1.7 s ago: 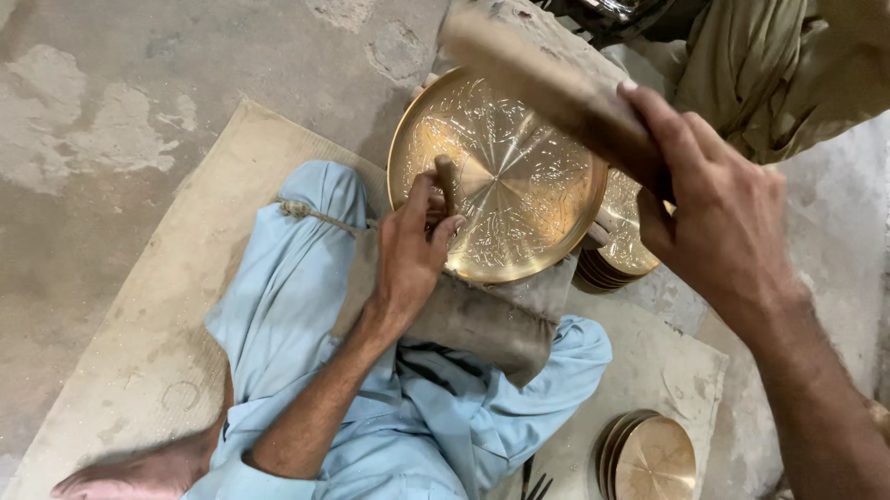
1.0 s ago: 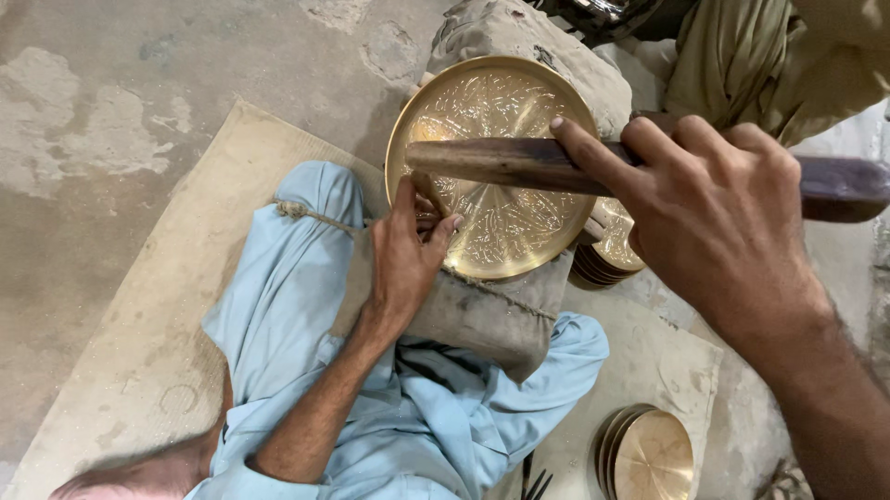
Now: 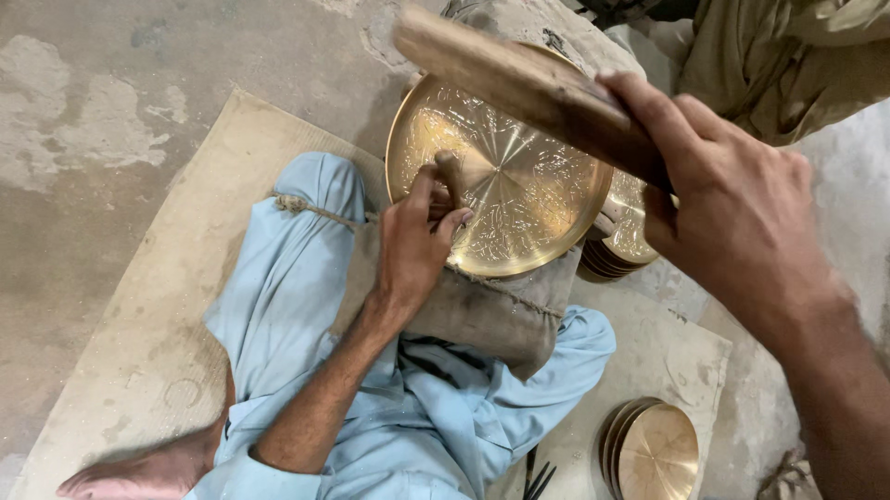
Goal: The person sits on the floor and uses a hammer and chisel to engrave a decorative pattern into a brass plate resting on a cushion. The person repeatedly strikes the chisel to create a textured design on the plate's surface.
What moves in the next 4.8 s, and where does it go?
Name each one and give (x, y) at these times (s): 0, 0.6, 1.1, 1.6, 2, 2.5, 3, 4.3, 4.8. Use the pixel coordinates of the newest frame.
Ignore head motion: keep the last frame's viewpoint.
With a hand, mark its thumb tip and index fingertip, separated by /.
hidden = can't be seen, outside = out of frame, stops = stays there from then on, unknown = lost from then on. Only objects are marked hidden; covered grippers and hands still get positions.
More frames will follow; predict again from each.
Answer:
wooden mallet stick: (591, 122) (647, 204) (629, 238) (637, 211) (652, 207) (648, 224) (632, 214) (631, 182) (639, 192)
small metal chisel: (451, 181) (504, 188) (519, 199) (505, 180) (504, 180) (494, 175) (469, 176) (468, 179) (480, 181)
left hand: (467, 210)/(447, 174) (482, 216)/(506, 175) (483, 228)/(517, 192) (484, 212)/(506, 165) (484, 211)/(506, 171) (482, 205)/(498, 161) (473, 214)/(459, 156) (473, 218)/(464, 168) (470, 217)/(476, 168)
right hand: (667, 181)/(618, 100) (675, 235)/(660, 164) (647, 277)/(649, 217) (650, 267)/(673, 207) (675, 240)/(678, 180) (678, 259)/(655, 189) (653, 260)/(647, 189) (653, 228)/(656, 154) (663, 233)/(655, 163)

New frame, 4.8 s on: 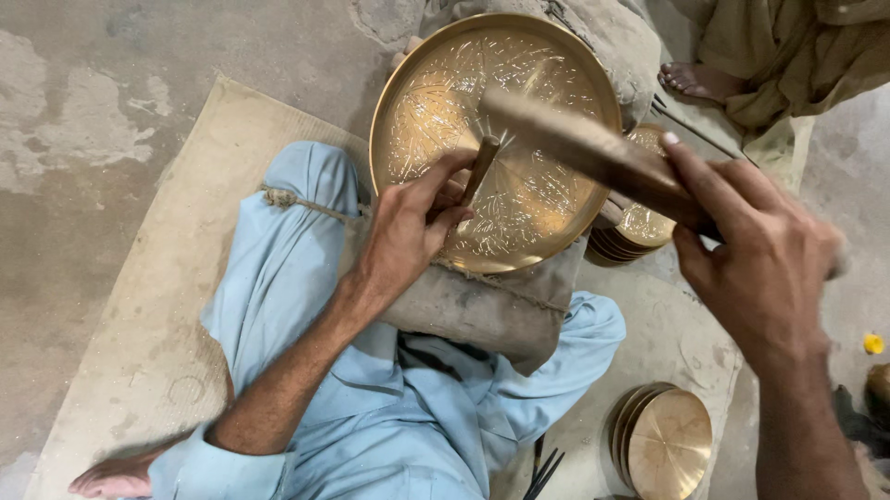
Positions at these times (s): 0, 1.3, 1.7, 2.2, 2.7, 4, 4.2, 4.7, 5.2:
wooden mallet stick: (654, 181) (651, 205) (650, 175) (633, 145) (625, 148) (629, 143) (635, 142) (664, 166) (666, 161)
small metal chisel: (478, 171) (473, 173) (475, 175) (448, 166) (435, 180) (444, 172) (458, 174) (486, 174) (491, 177)
left hand: (468, 209)/(474, 157) (470, 217)/(471, 157) (462, 215)/(467, 157) (456, 209)/(438, 159) (456, 212)/(421, 168) (459, 209)/(430, 158) (468, 209)/(456, 155) (472, 216)/(486, 160) (466, 214)/(488, 156)
right hand: (679, 225)/(672, 149) (681, 258)/(668, 178) (681, 233)/(675, 158) (674, 174)/(638, 104) (673, 176)/(617, 108) (673, 198)/(647, 111) (678, 201)/(658, 120) (669, 226)/(678, 146) (698, 226)/(698, 144)

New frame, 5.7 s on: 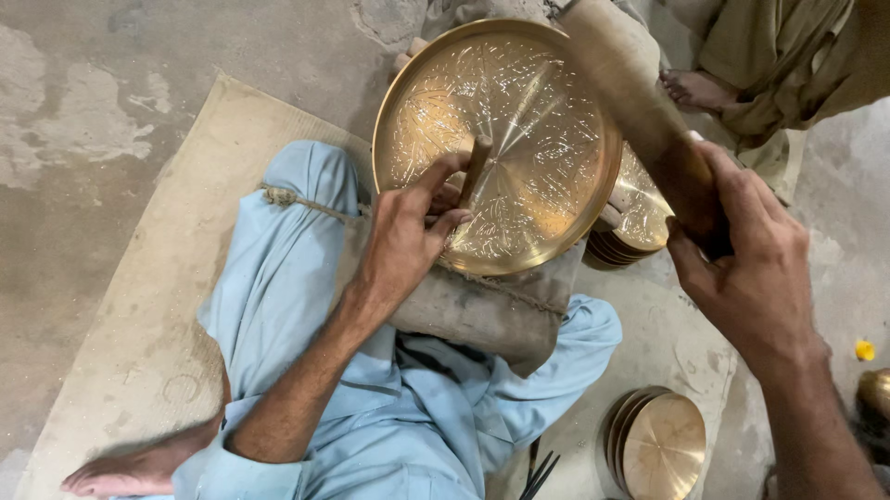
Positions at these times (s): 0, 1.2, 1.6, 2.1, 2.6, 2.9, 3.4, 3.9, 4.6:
wooden mallet stick: (667, 153) (707, 133) (666, 155) (646, 138) (640, 141) (672, 135) (689, 158) (681, 200) (677, 186)
small metal chisel: (473, 172) (503, 162) (482, 157) (461, 156) (455, 164) (484, 161) (504, 171) (506, 166) (509, 166)
left hand: (470, 210)/(473, 163) (483, 201)/(498, 145) (478, 194)/(480, 139) (471, 190)/(459, 143) (472, 198)/(443, 154) (481, 199)/(480, 152) (487, 202)/(499, 156) (481, 204)/(502, 148) (486, 198)/(509, 149)
right hand: (681, 225)/(682, 158) (719, 206)/(733, 128) (712, 191)/(693, 114) (695, 172)/(659, 95) (696, 183)/(656, 100) (705, 197)/(704, 110) (693, 221)/(711, 147) (707, 242)/(705, 168) (700, 217)/(695, 148)

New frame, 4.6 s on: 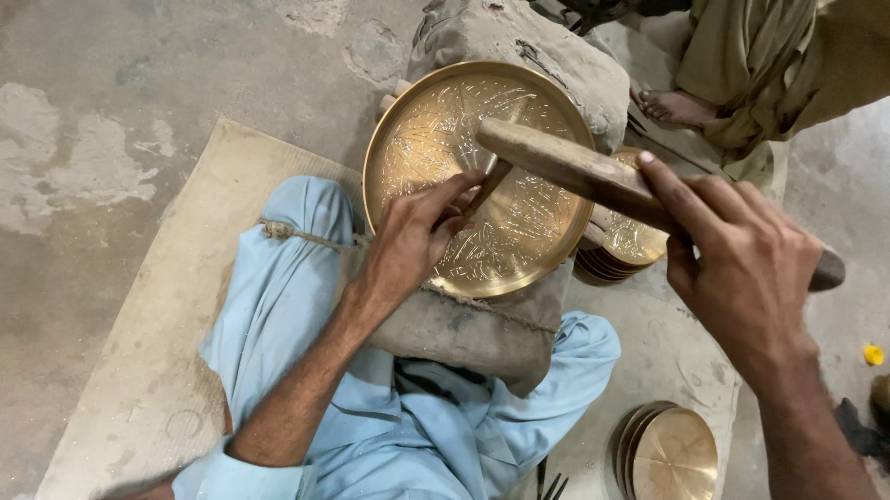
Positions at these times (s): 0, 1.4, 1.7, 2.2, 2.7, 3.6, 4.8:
wooden mallet stick: (647, 197) (552, 149) (582, 182) (641, 175) (641, 160) (616, 150) (633, 168)
small metal chisel: (487, 187) (427, 210) (431, 205) (451, 174) (457, 184) (439, 180) (466, 178)
left hand: (468, 218)/(484, 172) (447, 230)/(426, 205) (450, 231)/(427, 203) (460, 205)/(448, 160) (464, 210)/(454, 168) (459, 205)/(438, 183) (472, 211)/(462, 170)
right hand: (672, 225)/(657, 161) (609, 191)/(571, 121) (621, 208)/(577, 132) (670, 205)/(628, 142) (673, 179)/(616, 122) (645, 173)/(595, 96) (685, 200)/(647, 132)

